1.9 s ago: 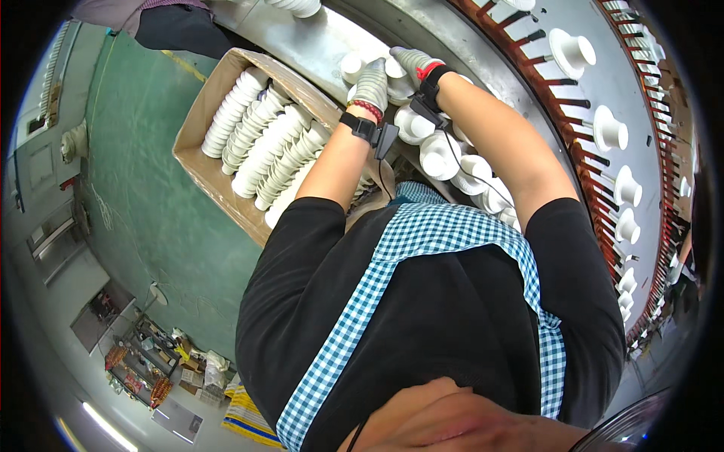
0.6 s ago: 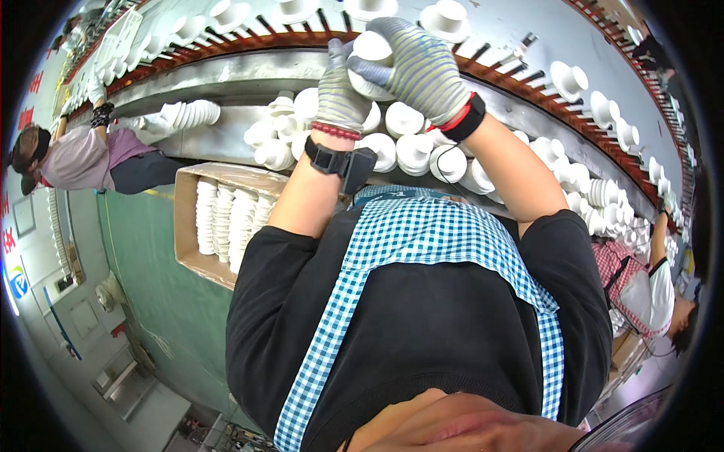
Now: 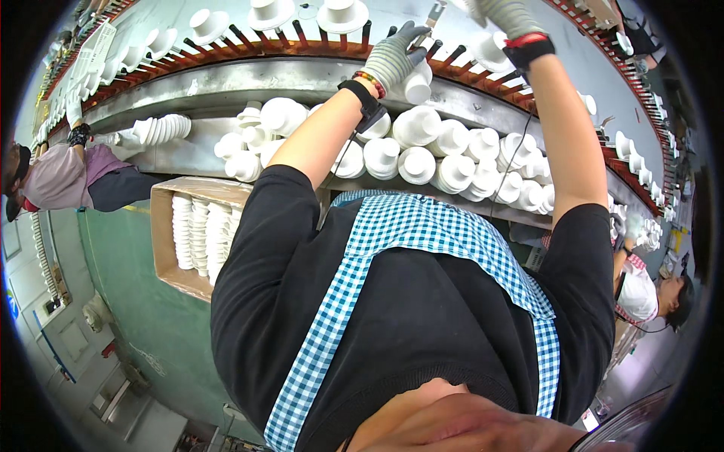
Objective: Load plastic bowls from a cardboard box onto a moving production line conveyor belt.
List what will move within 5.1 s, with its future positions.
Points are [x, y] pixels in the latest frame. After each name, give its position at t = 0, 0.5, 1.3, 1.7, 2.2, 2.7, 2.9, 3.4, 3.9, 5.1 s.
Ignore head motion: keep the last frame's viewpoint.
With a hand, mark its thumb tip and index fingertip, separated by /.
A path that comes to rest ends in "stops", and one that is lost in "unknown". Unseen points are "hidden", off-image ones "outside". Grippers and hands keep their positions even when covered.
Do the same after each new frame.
stack of white plastic bowls: [416, 82] [387, 58] [407, 70] [495, 109] [472, 84] [414, 91] [408, 81] [570, 146] [602, 200] [530, 82]
white plastic bowl: [471, 9] [376, 17] hidden hidden hidden hidden hidden hidden hidden hidden
white plastic bowl: hidden hidden hidden [549, 47] [486, 58] [432, 22] hidden hidden hidden hidden
left hand: [425, 49]/[426, 28] [377, 22]/[374, 15] [383, 46]/[398, 44] [521, 92]/[524, 69] [470, 55]/[470, 53] [408, 58]/[404, 58] [406, 66]/[400, 60] [545, 94]/[542, 103] [583, 130]/[586, 118] [515, 108]/[512, 97]
right hand: outside outside [427, 57]/[428, 34] [558, 36]/[564, 31] [488, 41]/[491, 40] [431, 29]/[426, 24] [432, 30]/[429, 18] [587, 140]/[579, 134] [614, 200]/[608, 197] [532, 67]/[533, 65]

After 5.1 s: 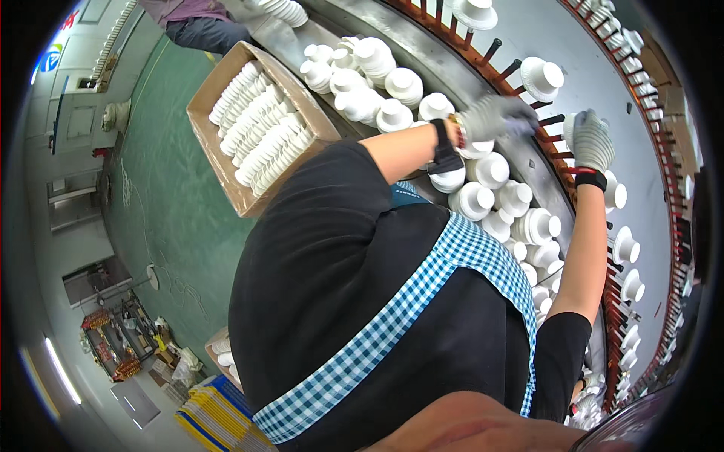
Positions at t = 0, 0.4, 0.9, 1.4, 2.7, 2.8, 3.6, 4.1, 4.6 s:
stack of white plastic bowls: [574, 132] [566, 111] hidden hidden hidden hidden hidden hidden hidden
stack of white plastic bowls: [320, 55] [321, 47] [338, 48] [354, 13] [603, 235] [602, 235] [584, 195] [555, 192] [593, 320]
white plastic bowl: hidden hidden hidden hidden [611, 297] [615, 292] [597, 165] hidden hidden
left hand: [528, 129]/[534, 120] [327, 29]/[327, 31] [354, 39]/[353, 48] [345, 23]/[344, 7] [612, 199]/[617, 187] [611, 198]/[617, 188] [592, 166]/[592, 160] [561, 154]/[567, 160] [599, 268]/[596, 270]
right hand: [583, 114]/[588, 119] [572, 93]/[581, 99] [545, 105]/[572, 95] [503, 106]/[513, 95] [629, 305]/[623, 292] [633, 300]/[626, 286] [606, 148]/[606, 147] [569, 169]/[585, 157] [594, 316]/[598, 314]

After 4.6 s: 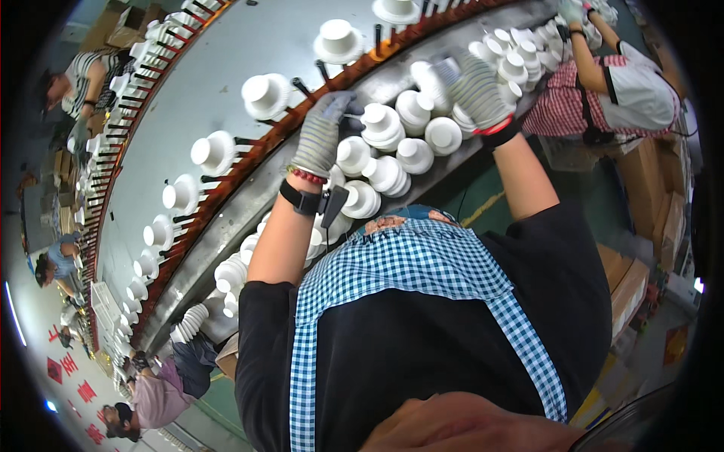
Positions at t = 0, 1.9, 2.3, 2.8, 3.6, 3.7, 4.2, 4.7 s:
stack of white plastic bowls: [433, 85] [468, 97] [386, 45] [403, 15] [360, 46] [373, 18] [369, 37] [337, 62]
left hand: [343, 100]/[354, 97] [296, 104]/[301, 103] [407, 97]/[396, 78] [429, 89]/[426, 87] [449, 61]/[441, 60] [424, 62]/[419, 58] [377, 52]/[374, 51] [347, 84]/[323, 81]
right hand: [437, 74]/[436, 63] [465, 99]/[461, 86] [396, 30]/[380, 22] [399, 12]/[389, 12] [361, 34]/[357, 30] [368, 9]/[366, 8] [353, 32]/[351, 31] [324, 55]/[322, 50]

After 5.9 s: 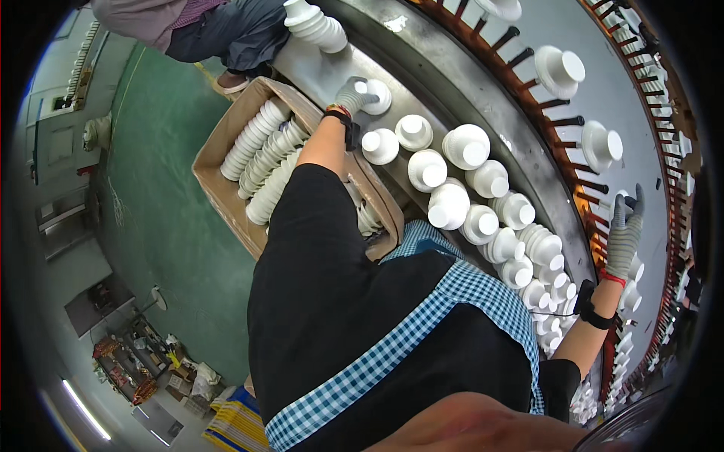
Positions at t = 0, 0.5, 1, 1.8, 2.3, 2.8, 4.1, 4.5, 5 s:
stack of white plastic bowls: [372, 96] [418, 71] [621, 315] [637, 350] [657, 299] [653, 329] [636, 385] [645, 355] [635, 365]
left hand: [377, 101]/[363, 82] [393, 84]/[401, 60] [570, 244]/[572, 206] [628, 307]/[626, 301] [624, 260]/[623, 251] [611, 245]/[616, 239] [612, 367]/[621, 358] [625, 341]/[628, 336] [624, 323]/[630, 306]
right hand: [620, 199]/[634, 187] [541, 192]/[552, 158] [599, 235]/[595, 216] [636, 332]/[638, 305] [663, 247]/[654, 237] [629, 243]/[639, 232] [641, 396]/[647, 378] [656, 329]/[653, 319] [633, 319]/[646, 314]

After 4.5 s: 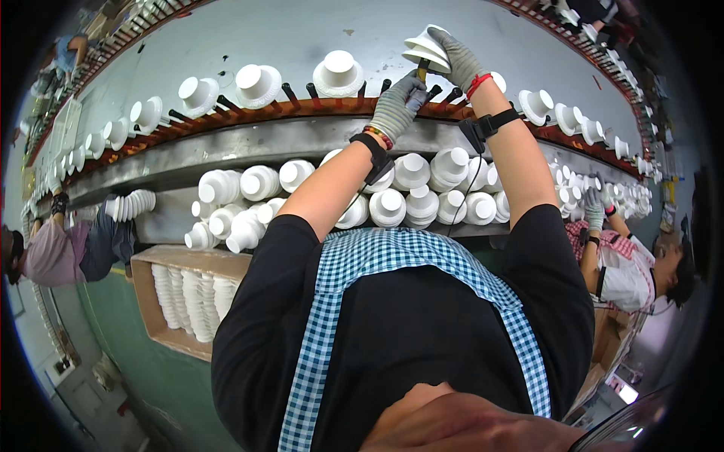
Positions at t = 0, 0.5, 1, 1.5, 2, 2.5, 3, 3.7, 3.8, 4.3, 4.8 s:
stack of white plastic bowls: [430, 49] [367, 75] [307, 71] [279, 57] [364, 68] [557, 173] [551, 122] [446, 73] [434, 76] [390, 71] [359, 71]
left hand: [424, 94]/[422, 88] [367, 94]/[358, 80] [316, 102]/[313, 91] [281, 95]/[268, 84] [247, 102]/[231, 96] [211, 106]/[207, 102] [248, 91]/[243, 86] [443, 90]/[438, 83] [430, 84]/[430, 79] [367, 125]/[365, 103] [197, 219]/[198, 231]
right hand: [433, 30]/[426, 37] [355, 78]/[364, 52] [300, 89]/[306, 50] [259, 78]/[275, 53] [387, 65]/[375, 39] [550, 181]/[569, 172] [565, 133]/[562, 117] [439, 49]/[439, 45] [432, 53]/[432, 48] [377, 55]/[384, 47] [345, 56]/[353, 47]

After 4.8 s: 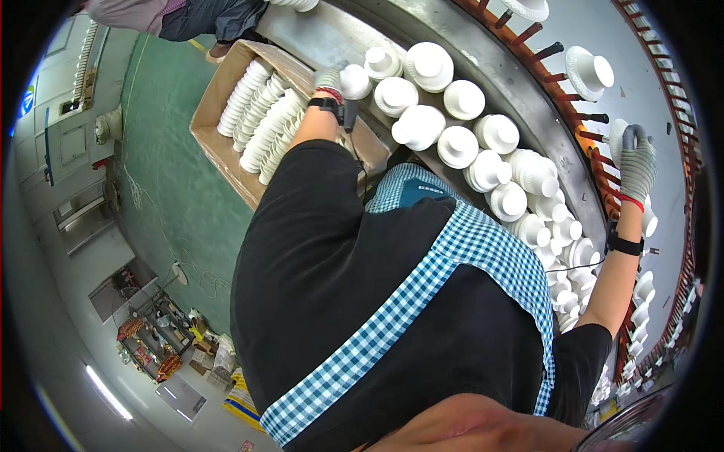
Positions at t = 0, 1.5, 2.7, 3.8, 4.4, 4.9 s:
stack of white plastic bowls: [328, 79] [404, 49] [561, 14] [634, 155] [658, 228] [634, 187]
left hand: [345, 59]/[330, 68] [408, 60]/[390, 28] [552, 31]/[545, 23] outside [620, 226]/[636, 209] [611, 165]/[612, 156]
right hand: [627, 128]/[632, 125] [422, 84]/[443, 28] [563, 3]/[558, 1] [651, 154]/[641, 123] [673, 235]/[665, 231] [641, 165]/[642, 153]

